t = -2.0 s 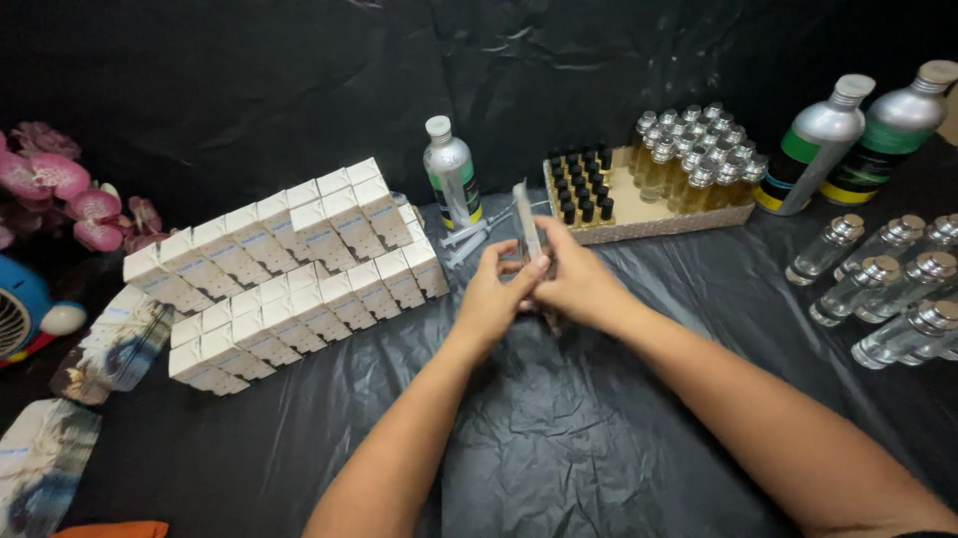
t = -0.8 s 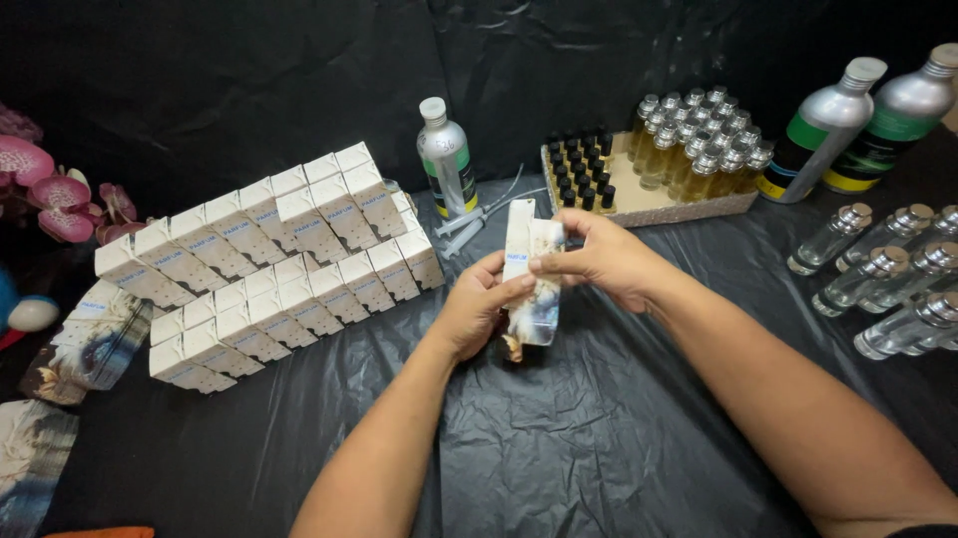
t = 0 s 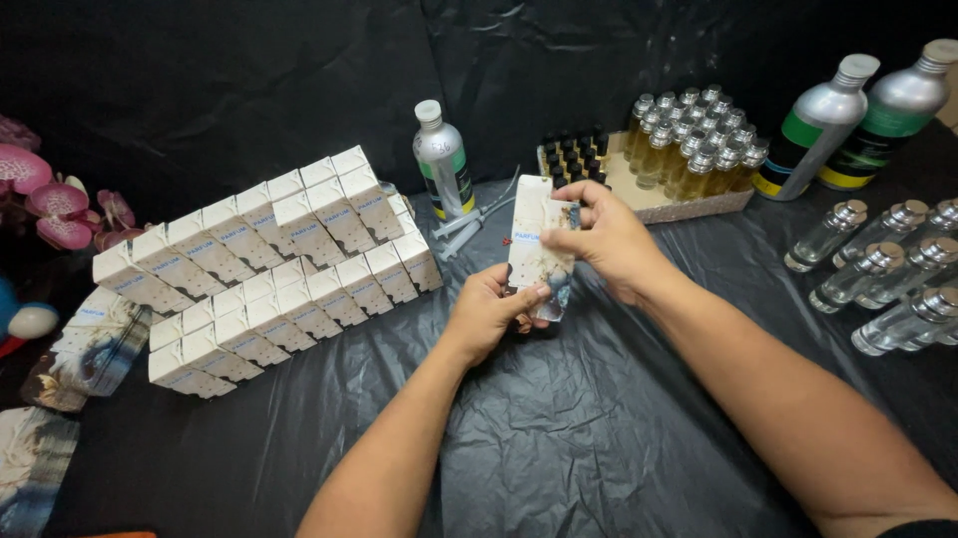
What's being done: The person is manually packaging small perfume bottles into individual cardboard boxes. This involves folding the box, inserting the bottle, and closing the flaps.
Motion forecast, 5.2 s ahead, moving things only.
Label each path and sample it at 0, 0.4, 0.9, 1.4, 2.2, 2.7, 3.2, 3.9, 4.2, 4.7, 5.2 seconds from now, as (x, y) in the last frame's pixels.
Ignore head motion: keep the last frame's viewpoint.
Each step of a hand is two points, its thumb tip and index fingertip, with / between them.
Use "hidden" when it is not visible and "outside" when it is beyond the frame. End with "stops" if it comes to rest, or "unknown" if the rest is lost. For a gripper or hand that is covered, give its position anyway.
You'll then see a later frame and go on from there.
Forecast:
small printed cardboard perfume box: (540, 251) (537, 239) (527, 238) (549, 246) (543, 246) (550, 258) (564, 275) (561, 280) (563, 279) (550, 271) (542, 264)
left hand: (549, 290)/(538, 287) (498, 247)/(516, 258) (547, 259)/(509, 201) (546, 265)/(537, 214) (547, 266)/(512, 186) (558, 277)/(544, 210) (567, 289)/(560, 226) (564, 292)/(559, 231) (563, 293)/(560, 229) (551, 282)/(538, 216) (544, 276)/(524, 215)
right hand: (541, 241)/(555, 202) (560, 203)/(570, 200) (547, 216)/(553, 223) (545, 221)/(538, 249) (538, 225)/(526, 200) (574, 193)/(568, 155) (554, 198)/(556, 185) (563, 199)/(560, 187) (554, 202)/(557, 188) (558, 195)/(545, 185) (547, 204)/(533, 197)

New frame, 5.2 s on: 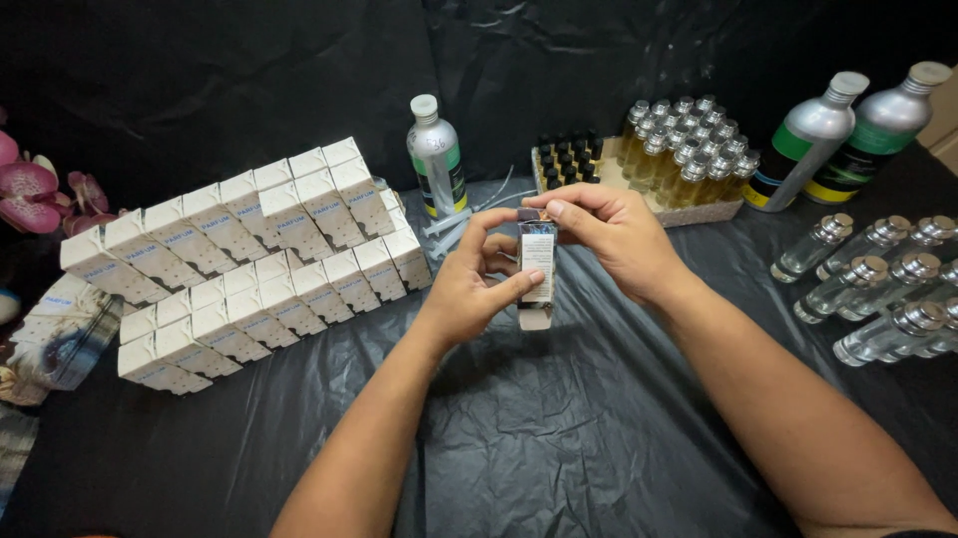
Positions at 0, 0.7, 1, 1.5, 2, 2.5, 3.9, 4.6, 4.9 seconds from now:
small printed cardboard perfume box: (536, 265) (508, 237) (500, 237) (514, 248) (518, 255) (506, 280) stops
silver-capped glass bottle of yellow perfume: hidden hidden hidden hidden hidden hidden (557, 206) (513, 271) hidden
left hand: (537, 277)/(518, 214) (518, 251)/(487, 180) (503, 241)/(473, 194) (515, 265)/(509, 229) (525, 281)/(512, 243) (516, 301)/(499, 258) (513, 294)/(504, 269) (514, 305)/(500, 260) (514, 301)/(494, 251)
right hand: (544, 204)/(530, 196) (530, 273)/(521, 185) (534, 273)/(517, 207) (550, 209)/(545, 190) (542, 217)/(537, 186) (616, 199)/(613, 182) (556, 197)/(556, 174) (513, 257)/(509, 235) (512, 253)/(508, 224)

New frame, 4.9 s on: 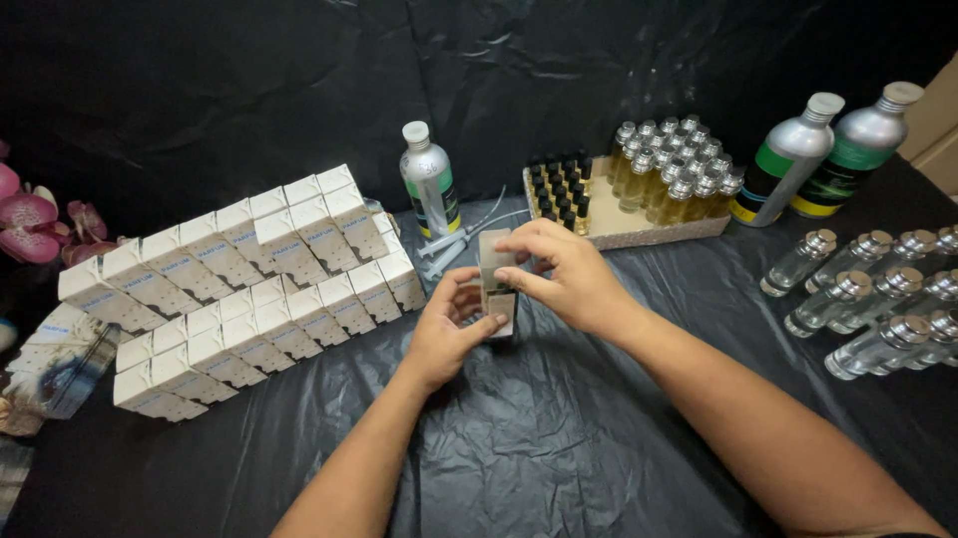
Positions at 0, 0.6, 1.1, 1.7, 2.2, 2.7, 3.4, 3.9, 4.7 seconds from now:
small printed cardboard perfume box: (498, 306) (489, 305) (494, 308) (513, 321) (519, 324) (518, 326) (508, 317) (504, 313) (497, 281)
left hand: (506, 320)/(486, 271) (492, 310)/(459, 245) (499, 314)/(483, 259) (517, 328)/(508, 279) (523, 333)/(516, 285) (522, 332)/(516, 284) (510, 321)/(486, 277) (506, 318)/(480, 270) (501, 301)/(477, 262)
right hand: (501, 274)/(497, 245) (498, 285)/(487, 260) (503, 286)/(497, 266) (525, 236)/(509, 235) (505, 268)/(508, 250) (511, 263)/(510, 248) (512, 264)/(494, 255) (502, 283)/(487, 271) (507, 268)/(500, 246)

